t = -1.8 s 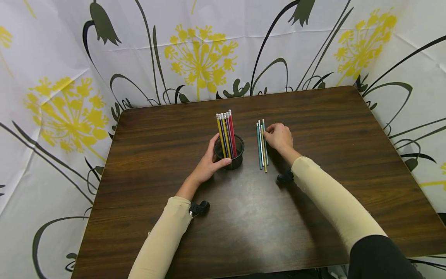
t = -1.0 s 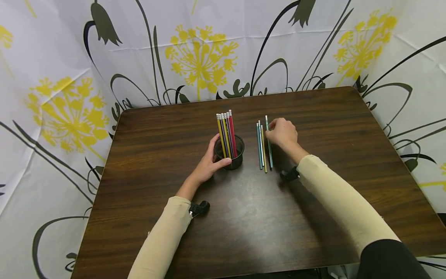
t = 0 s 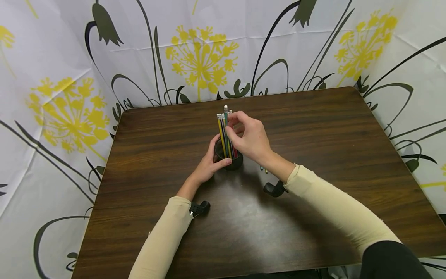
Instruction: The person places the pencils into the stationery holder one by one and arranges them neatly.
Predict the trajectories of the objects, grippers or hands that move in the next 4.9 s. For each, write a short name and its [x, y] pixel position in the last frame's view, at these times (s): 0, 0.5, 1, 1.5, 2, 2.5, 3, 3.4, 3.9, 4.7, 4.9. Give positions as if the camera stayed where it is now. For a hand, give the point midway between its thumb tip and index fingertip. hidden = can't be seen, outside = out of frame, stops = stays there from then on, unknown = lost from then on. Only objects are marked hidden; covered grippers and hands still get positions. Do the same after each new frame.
teal pencil: [227, 133] [225, 141] [222, 141] [222, 138] stops
yellow pencil: [264, 148] [264, 148] [264, 148] [264, 148] [264, 148] [264, 148] [264, 148] [264, 148] [267, 151] [261, 136] [250, 123]
right hand: [219, 124] [215, 136] [213, 137] [213, 134] [212, 132] [218, 129] [252, 126] [255, 137] [257, 140] [251, 122] [244, 110]

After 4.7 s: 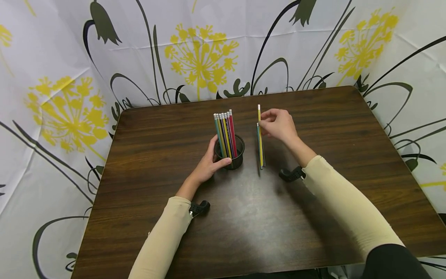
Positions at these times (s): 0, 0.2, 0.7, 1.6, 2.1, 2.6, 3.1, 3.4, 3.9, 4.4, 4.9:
yellow pencil: [261, 136] [249, 124] [241, 130] [237, 137] [237, 136] [237, 135] stops
black pencil: [263, 146] [263, 146] [263, 146] [263, 146] [263, 146] [263, 146] [263, 146] [263, 146] [265, 144] [270, 145] [259, 120]
right hand: [250, 121] [243, 110] [232, 118] [227, 131] [227, 131] [226, 129] [241, 121] [253, 130] [255, 135] [259, 134] [251, 111]

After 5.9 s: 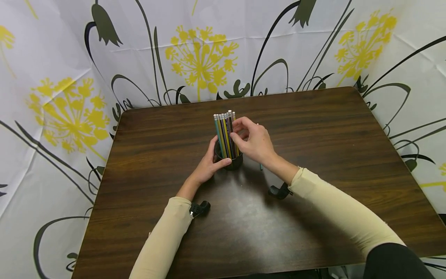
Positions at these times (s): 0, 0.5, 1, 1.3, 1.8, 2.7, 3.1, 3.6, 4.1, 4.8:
teal pencil: [261, 167] [261, 167] [261, 167] [261, 167] [261, 167] [261, 167] [264, 147] [261, 136] [244, 113] [229, 137]
right hand: [224, 130] [224, 136] [222, 135] [222, 134] [222, 133] [251, 137] [253, 138] [251, 125] [234, 107] [221, 134]

